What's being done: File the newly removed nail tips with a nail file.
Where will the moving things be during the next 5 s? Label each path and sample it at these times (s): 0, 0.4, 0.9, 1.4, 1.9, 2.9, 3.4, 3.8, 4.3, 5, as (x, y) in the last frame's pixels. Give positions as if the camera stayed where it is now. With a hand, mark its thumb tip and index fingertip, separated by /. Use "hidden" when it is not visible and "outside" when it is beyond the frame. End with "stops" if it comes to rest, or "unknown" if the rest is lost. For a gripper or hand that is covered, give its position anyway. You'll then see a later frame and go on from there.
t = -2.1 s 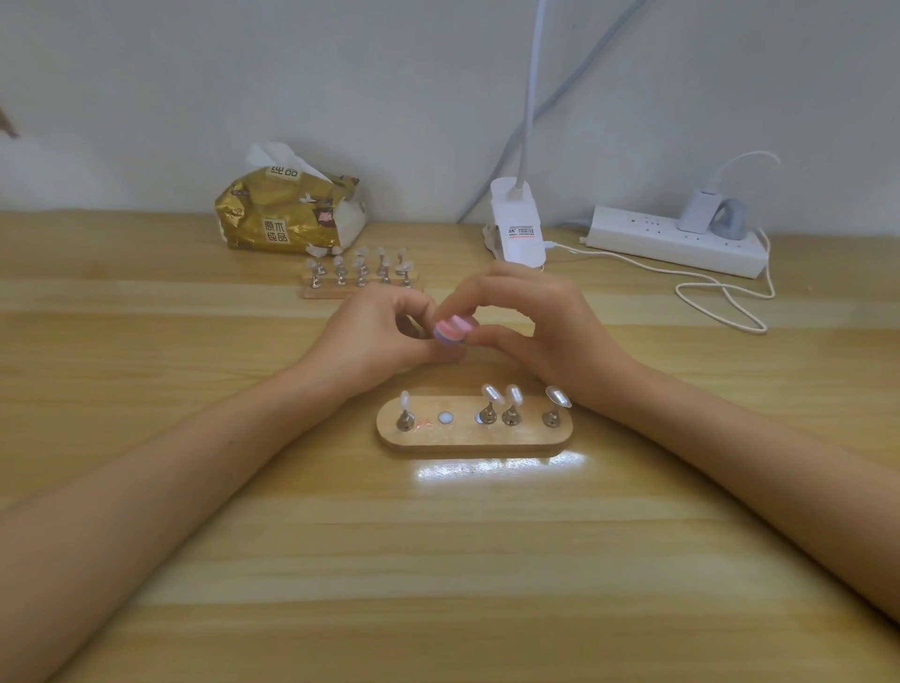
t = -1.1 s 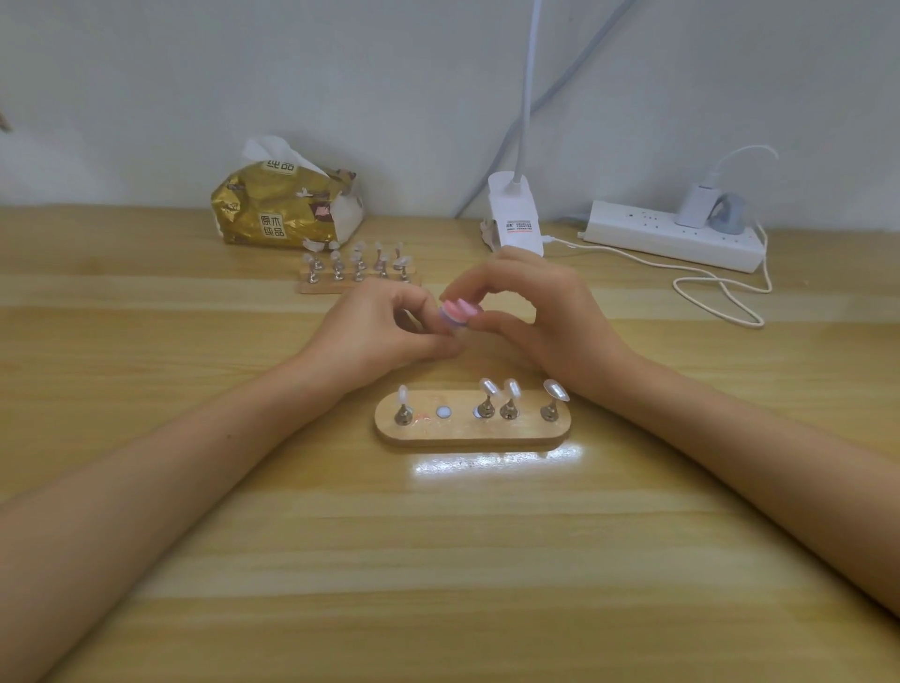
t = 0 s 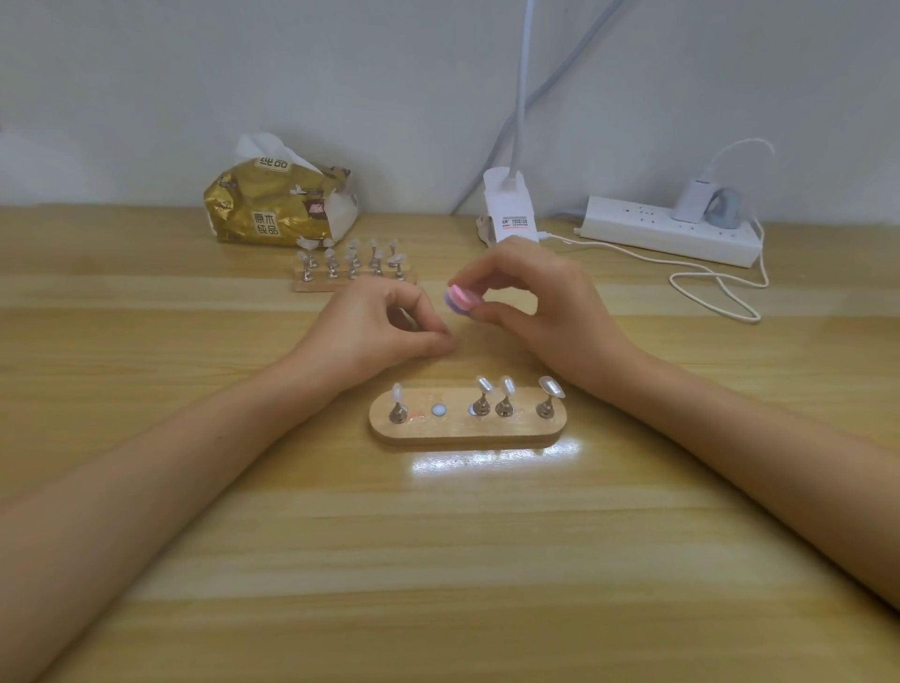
pink and purple nail buffer: (463, 300) (456, 313) (459, 306) (456, 308) (452, 320) (452, 317) (451, 317) (480, 281) (480, 301) (487, 304)
right hand: (464, 310)/(462, 302) (468, 319)/(459, 307) (466, 316)/(459, 306) (466, 315)/(453, 304) (468, 320)/(453, 308) (466, 320)/(449, 305) (464, 317)/(449, 305) (490, 294)/(478, 274) (470, 317)/(467, 292) (483, 305)/(475, 294)

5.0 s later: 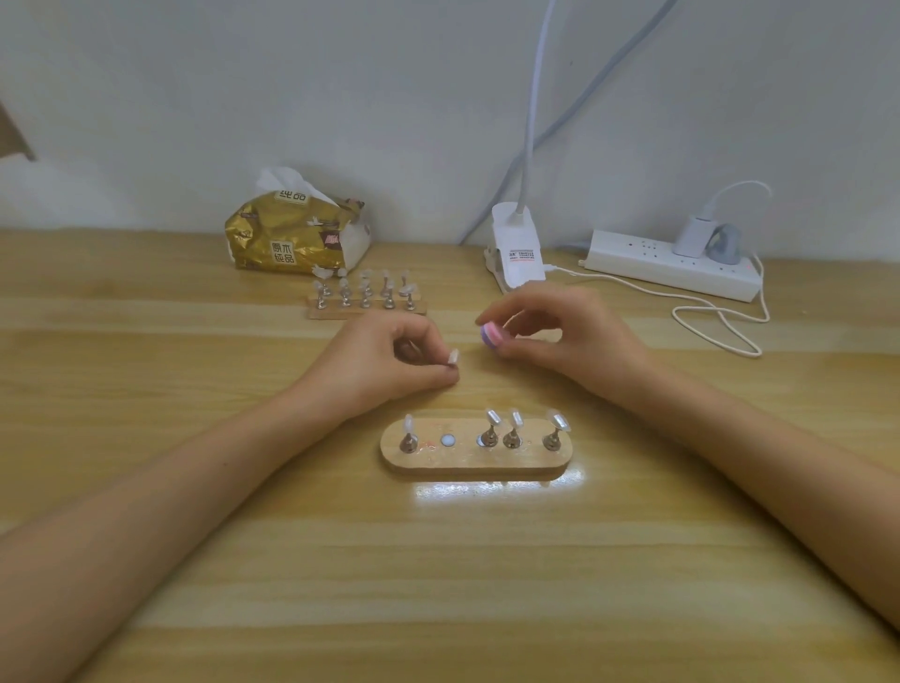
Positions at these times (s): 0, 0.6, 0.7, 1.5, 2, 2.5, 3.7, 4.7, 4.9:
pink and purple nail buffer: (495, 335) (469, 346) (465, 346) (472, 349) (479, 348) (463, 343) (461, 346) (494, 326) (503, 335)
left hand: (461, 375)/(447, 370) (465, 374)/(446, 373) (465, 374)/(449, 371) (466, 375)/(447, 374) (465, 376)/(446, 375) (466, 375)/(452, 372) (465, 375)/(448, 374) (444, 378)/(465, 365) (457, 394)/(464, 373)
right hand: (491, 337)/(483, 326) (473, 350)/(471, 340) (471, 352)/(469, 339) (471, 354)/(474, 345) (477, 350)/(476, 341) (475, 341)/(458, 334) (468, 350)/(453, 335) (486, 327)/(479, 314) (485, 344)/(493, 332)

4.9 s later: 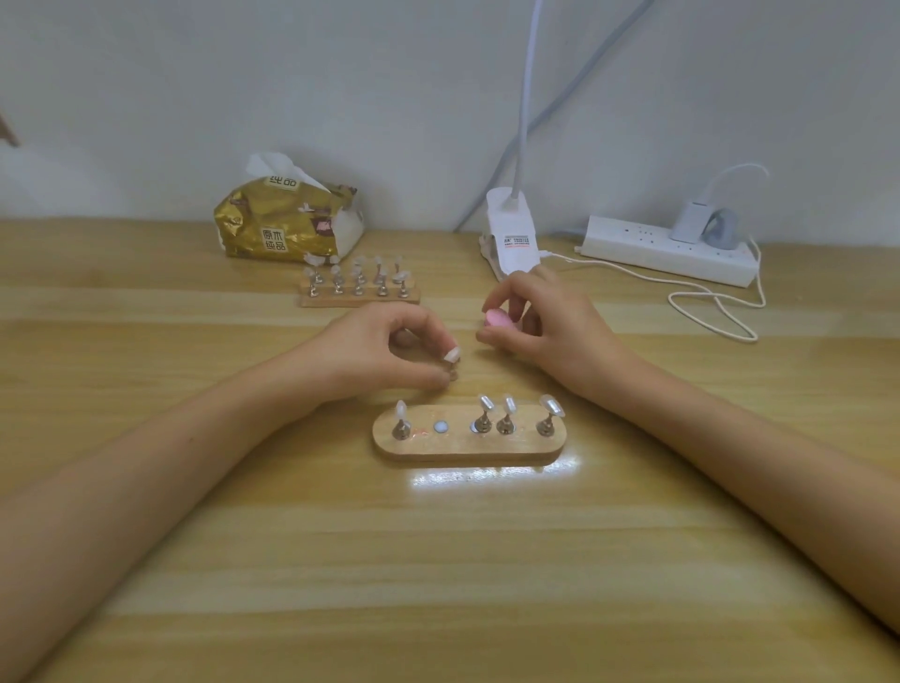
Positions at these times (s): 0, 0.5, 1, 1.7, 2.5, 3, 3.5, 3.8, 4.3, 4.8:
pink and purple nail buffer: (498, 321) (497, 321) (456, 327) (457, 313) (460, 331) (457, 326) (457, 329) (457, 331) (457, 331) (478, 312)
left hand: (451, 381)/(458, 360) (458, 367)/(443, 359) (459, 359)/(440, 358) (460, 359)/(439, 358) (464, 360)/(440, 359) (462, 360)/(440, 359) (460, 360)/(439, 359) (463, 359)/(441, 358) (461, 361)/(440, 358) (453, 366)/(454, 341)
right hand: (479, 330)/(488, 318) (493, 321)/(491, 319) (458, 333)/(465, 323) (460, 333)/(462, 307) (463, 351)/(465, 326) (460, 337)/(465, 323) (459, 342)/(462, 328) (460, 341)/(464, 327) (459, 343)/(465, 330) (476, 329)/(479, 314)

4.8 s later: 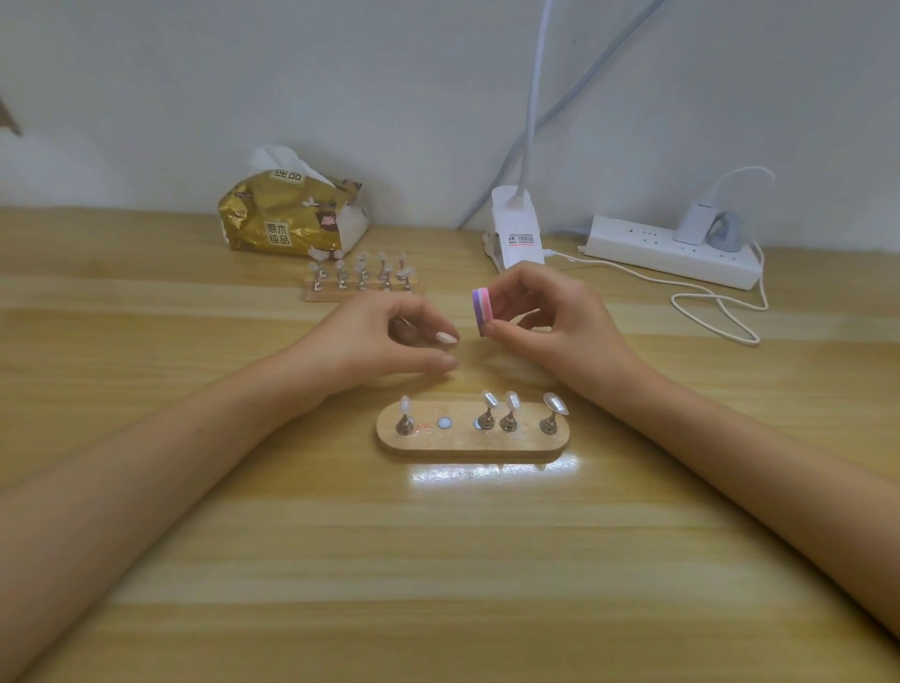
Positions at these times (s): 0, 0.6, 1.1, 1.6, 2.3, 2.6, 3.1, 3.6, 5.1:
pink and purple nail buffer: (482, 310) (458, 328) (460, 329) (462, 318) (456, 334) (457, 327) (469, 316) (472, 310) (451, 327)
nail tip on metal stand: (446, 344) (448, 346) (450, 345) (459, 346) (444, 408) stops
nail tip on metal stand: (488, 411) (488, 411) (488, 411) (488, 411) (488, 411) (484, 410) (482, 375) (440, 324) (449, 346)
left hand: (456, 363)/(458, 338) (459, 362)/(453, 350) (457, 364)/(448, 358) (480, 370)/(460, 354) (444, 420)/(443, 408) (487, 420)/(483, 406) (496, 379)/(484, 378) (444, 333)/(439, 326) (457, 356)/(452, 345)
right hand: (480, 327)/(484, 312) (459, 344)/(466, 320) (458, 336)/(470, 327) (467, 342)/(464, 317) (462, 355)/(459, 329) (461, 350)/(461, 325) (466, 338)/(468, 308) (469, 326)/(468, 302) (463, 340)/(449, 323)

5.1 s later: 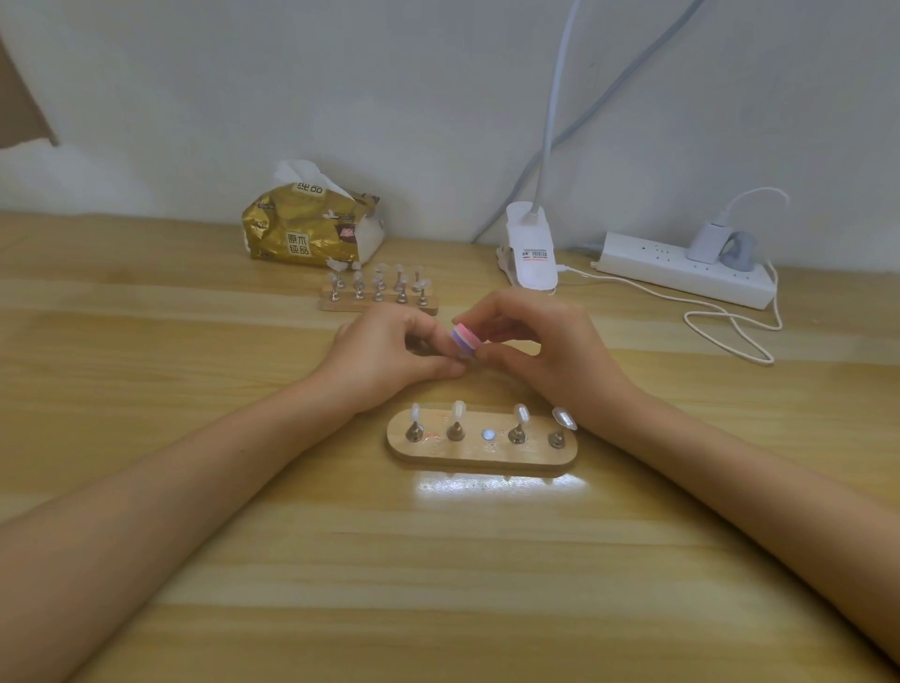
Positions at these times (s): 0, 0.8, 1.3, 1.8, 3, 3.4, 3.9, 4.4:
pink and purple nail buffer: (465, 339) (460, 349) (464, 342) (468, 340) (465, 345) (457, 360) (470, 339) (470, 338)

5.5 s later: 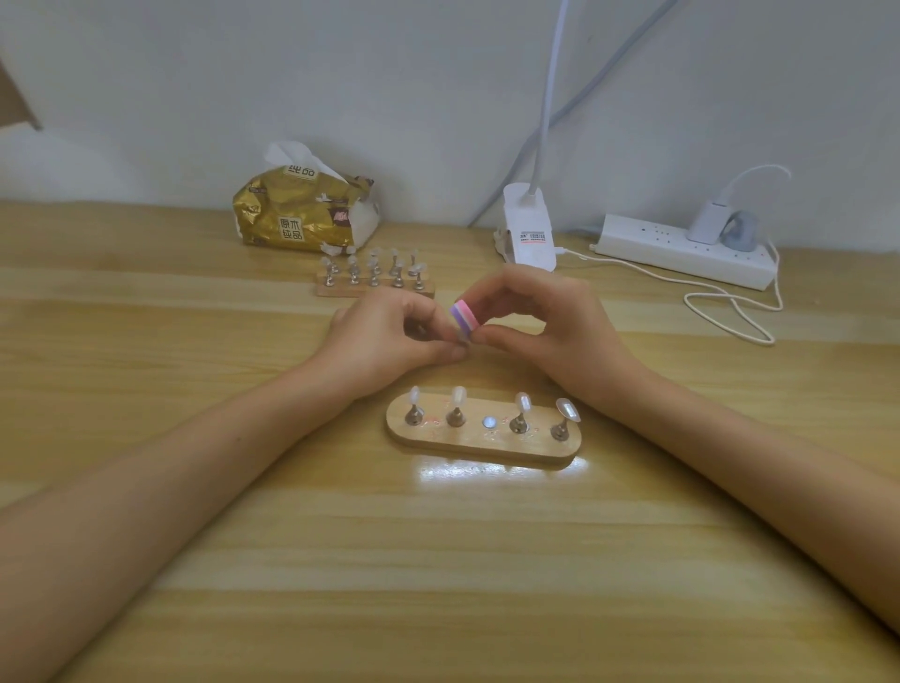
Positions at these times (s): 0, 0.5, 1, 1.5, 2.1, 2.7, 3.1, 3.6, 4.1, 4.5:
pink and purple nail buffer: (464, 320) (467, 323) (465, 322) (460, 329) (463, 331) (462, 332) (466, 324) (457, 343) (481, 302) (485, 306)
right hand: (474, 335)/(471, 315) (475, 337)/(474, 318) (478, 333)/(472, 315) (476, 332)/(465, 318) (478, 335)/(463, 318) (478, 335)/(459, 319) (481, 330)/(464, 315) (475, 336)/(457, 320) (485, 310)/(474, 289) (482, 310)/(482, 301)

